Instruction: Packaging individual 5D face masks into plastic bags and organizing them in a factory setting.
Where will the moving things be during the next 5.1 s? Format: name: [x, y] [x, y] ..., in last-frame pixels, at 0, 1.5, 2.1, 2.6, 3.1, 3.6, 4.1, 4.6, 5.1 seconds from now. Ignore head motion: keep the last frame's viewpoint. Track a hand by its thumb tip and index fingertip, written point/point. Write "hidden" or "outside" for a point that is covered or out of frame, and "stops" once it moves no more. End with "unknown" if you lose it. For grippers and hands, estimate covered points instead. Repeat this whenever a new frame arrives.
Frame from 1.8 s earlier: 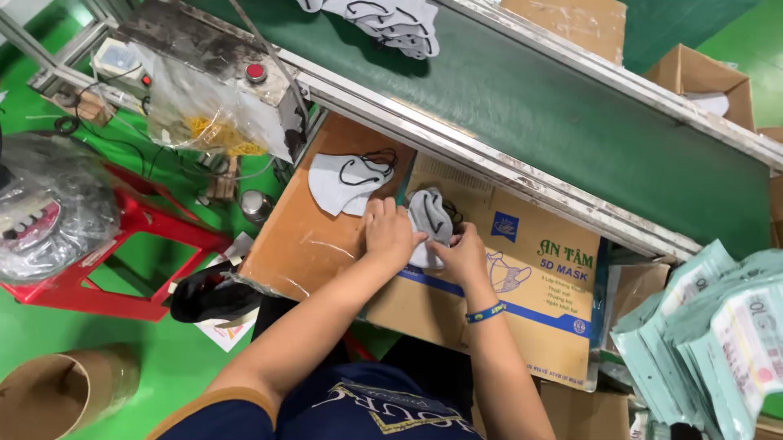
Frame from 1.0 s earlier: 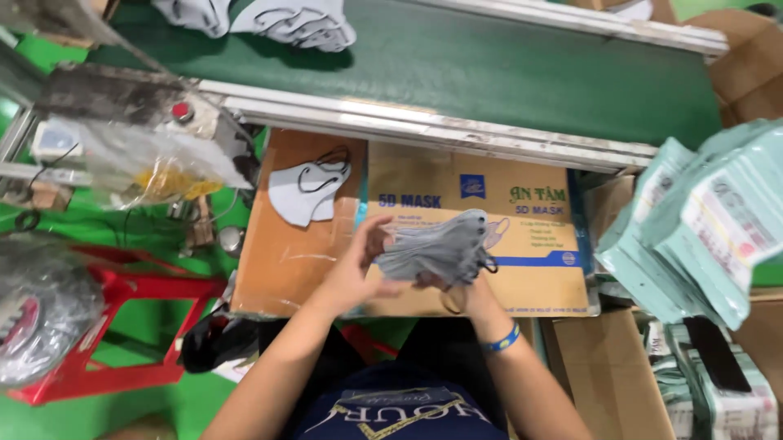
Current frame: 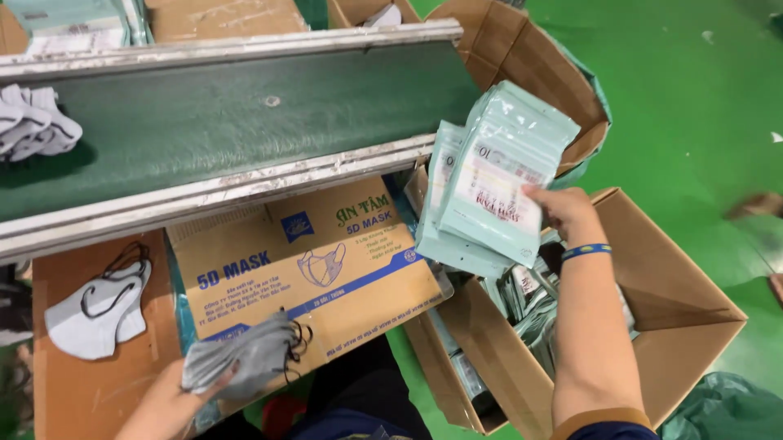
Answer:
stack of grey face masks: [245, 357] [294, 407] [209, 404] outside [298, 379] [308, 375] [267, 332] [258, 324] [268, 340]
bundle of empty teal plastic bags: [508, 174] [211, 361] [220, 384] [303, 257] [265, 263] [271, 260] [248, 273] stops
teal plastic mask bag: hidden hidden hidden hidden hidden [278, 252] [292, 291] [273, 294] [277, 322]
left hand: [230, 375]/[234, 353] outside/[247, 418] [163, 424]/[169, 391] outside [250, 395]/[279, 365] [275, 380]/[287, 353] [214, 360]/[225, 331] [241, 360]/[247, 333] [242, 366]/[231, 341]
right hand: [527, 190]/[534, 200] [257, 328]/[250, 320] [261, 374]/[236, 343] [322, 252]/[322, 239] [282, 314]/[279, 302] [287, 303]/[285, 289] [291, 300]/[274, 295] [260, 347]/[238, 312] [266, 329]/[256, 296]

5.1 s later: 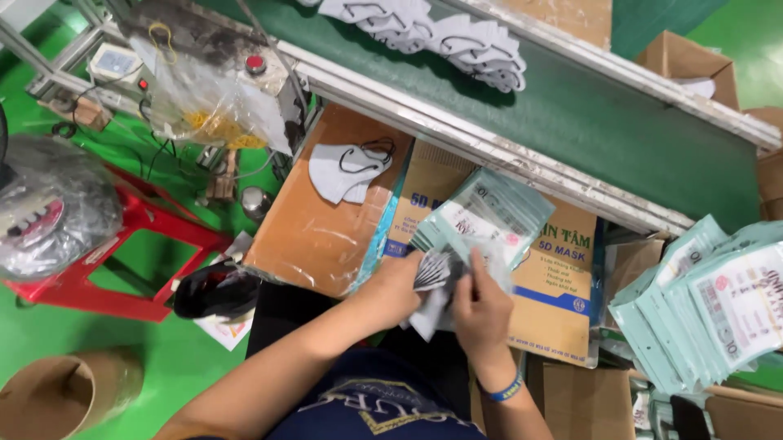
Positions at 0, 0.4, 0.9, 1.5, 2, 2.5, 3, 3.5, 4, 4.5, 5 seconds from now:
stack of grey face masks: [438, 284] [461, 274] [448, 344] [454, 361] [665, 168] stops
stack of grey face masks: [480, 51] [480, 51] [480, 51] [480, 51] [467, 70] [545, 113] [372, 247] [344, 276] [368, 267] [406, 270] [342, 287]
teal plastic mask bag: [471, 275] [492, 277] [447, 338] [455, 352] [657, 158] stops
left hand: [422, 287]/[426, 264] [432, 275]/[429, 258] [449, 352]/[445, 337] [438, 328]/[425, 321] [495, 94]/[528, 50] [532, 126]/[535, 99] [352, 267]/[368, 223] [332, 287]/[338, 236] [346, 298]/[359, 241] [377, 274]/[387, 260] [341, 284]/[348, 250]
right hand: [466, 273]/[477, 244] [436, 292]/[449, 261] [460, 337]/[459, 296] [501, 327]/[492, 321] [652, 318]/[650, 305] [502, 199]/[558, 156] [379, 256]/[406, 215] [348, 299]/[356, 255] [365, 296]/[368, 270] [427, 357]/[400, 279] [476, 272]/[481, 264]

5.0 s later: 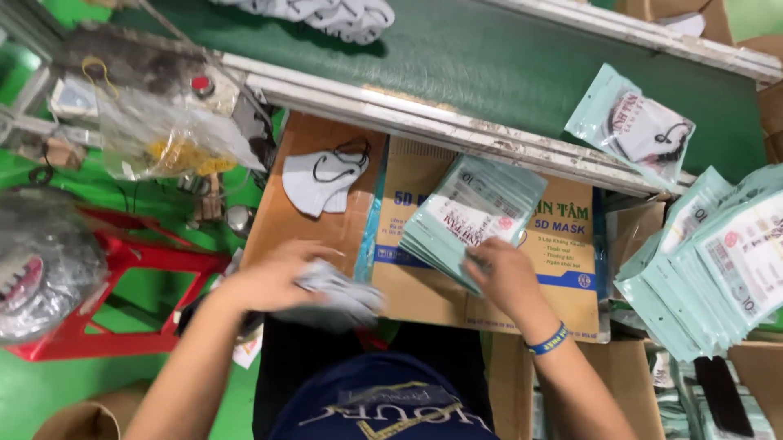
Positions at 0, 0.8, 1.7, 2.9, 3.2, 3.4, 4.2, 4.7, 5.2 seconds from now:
stack of grey face masks: [330, 297] [419, 280] [427, 256] [469, 301] [460, 325] [445, 339] [633, 123] stops
stack of grey face masks: [343, 16] [343, 16] [343, 16] [343, 16] [343, 16] [343, 16] [449, 47] [491, 143] [314, 279]
teal plastic mask bag: [477, 214] [463, 243] [481, 249] [474, 297] [460, 316] [447, 331] [617, 119] stops
left hand: [325, 297]/[330, 260] [398, 279]/[416, 262] [417, 268]/[425, 249] [438, 308]/[455, 304] [430, 314]/[434, 282] [435, 315]/[434, 285] [449, 86]/[466, 56] [491, 190]/[484, 145] [313, 303]/[312, 242]
right hand: [465, 263]/[470, 253] [479, 255]/[460, 241] [431, 282]/[443, 247] [421, 344]/[417, 330] [476, 305]/[472, 288] [473, 310]/[464, 295] [619, 262]/[623, 249] [454, 205]/[482, 166] [333, 313]/[329, 240]

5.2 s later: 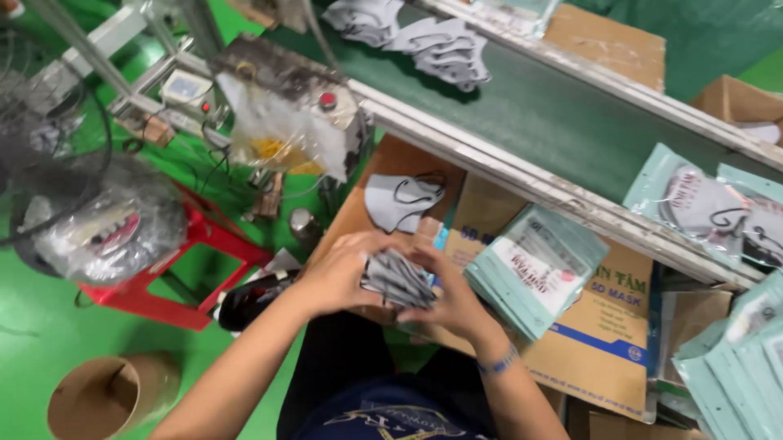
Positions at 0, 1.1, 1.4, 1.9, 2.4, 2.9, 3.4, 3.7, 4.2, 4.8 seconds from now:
stack of grey face masks: [398, 279] [415, 275] [430, 301] [478, 342] [488, 292] [498, 263] [483, 344] [489, 360] [704, 238] [711, 214]
stack of grey face masks: [443, 51] [443, 51] [443, 51] [443, 51] [443, 51] [443, 51] [443, 51] [443, 51] [443, 51] [544, 116]
teal plastic mask bag: hidden hidden hidden [535, 256] [531, 287] [519, 258] [480, 338] [491, 353] [703, 225] [698, 205]
left hand: [382, 304]/[394, 247] [400, 320]/[400, 252] [417, 316]/[419, 291] [475, 350]/[478, 320] [473, 286]/[484, 273] [472, 274]/[476, 265] [463, 351]/[467, 337] [477, 340]/[477, 330] [713, 178]/[689, 155] [538, 125]/[540, 122]
right hand: [402, 317]/[416, 248] [408, 301]/[401, 288] [411, 351]/[414, 310] [516, 298]/[519, 290] [537, 287]/[525, 276] [468, 305]/[476, 266] [496, 346]/[487, 322] [500, 345]/[495, 336] outside [592, 269]/[599, 255]

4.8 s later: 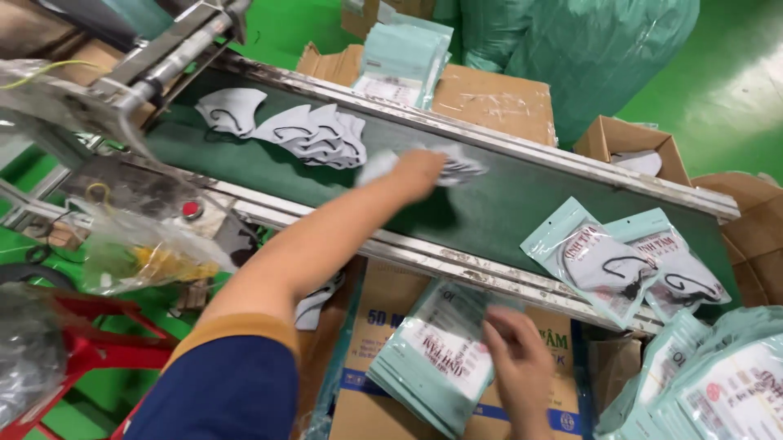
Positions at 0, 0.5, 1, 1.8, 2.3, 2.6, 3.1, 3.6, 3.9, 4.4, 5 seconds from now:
stack of grey face masks: [431, 165] [356, 358] [255, 391] [271, 414] outside outside [391, 435] [388, 407] [375, 352] [398, 382] outside
teal plastic mask bag: hidden hidden hidden hidden hidden hidden [451, 306] [442, 341] [448, 311] [402, 369] outside
left hand: [435, 169]/[437, 166] [327, 355]/[316, 270] [272, 387]/[267, 337] [282, 384]/[282, 359] outside/[316, 408] outside/[342, 435] [383, 417]/[406, 398] [371, 392]/[386, 374] [375, 351]/[378, 334] [371, 394]/[394, 376] outside/[359, 434]
right hand: [488, 330]/[495, 313] [385, 372]/[385, 356] [291, 393]/[300, 338] [297, 408]/[300, 350] [320, 438]/[322, 401] [397, 384]/[383, 379] [433, 358]/[439, 351] [447, 351]/[431, 340] [395, 370]/[400, 335] outside/[345, 410] outside

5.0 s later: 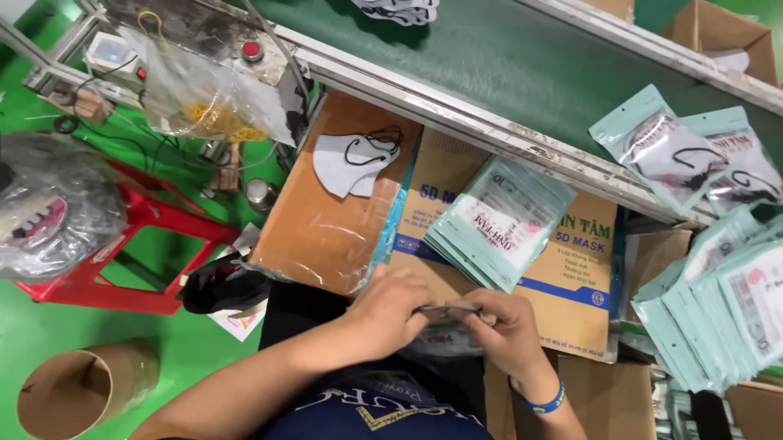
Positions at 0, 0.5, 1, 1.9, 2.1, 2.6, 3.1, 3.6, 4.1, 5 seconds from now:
stack of grey face masks: [443, 332] [595, 166] [725, 141] stops
stack of grey face masks: [398, 10] [398, 10] [402, 16] [384, 238] [361, 242] [368, 254] [380, 307] [456, 314] [473, 298] [456, 286]
teal plastic mask bag: [443, 328] [584, 157] [712, 142] stops
teal plastic mask bag: hidden hidden hidden hidden hidden hidden hidden [505, 211] [503, 235] [445, 282]
left hand: [432, 317]/[435, 290] [575, 124]/[556, 113] [412, 42]/[433, 22] [386, 277]/[396, 232] [349, 272]/[353, 208] [361, 257]/[362, 221] [360, 310]/[384, 279] [445, 301]/[460, 286] [447, 299]/[457, 284] [426, 291]/[442, 278]
right hand: [464, 313]/[456, 304] [624, 311]/[618, 295] [540, 277]/[543, 264] [396, 267]/[409, 230] [365, 274]/[380, 206] [374, 280]/[384, 231] [429, 287]/[426, 266] [485, 257]/[486, 246] [531, 225]/[515, 215] [424, 314]/[423, 284]

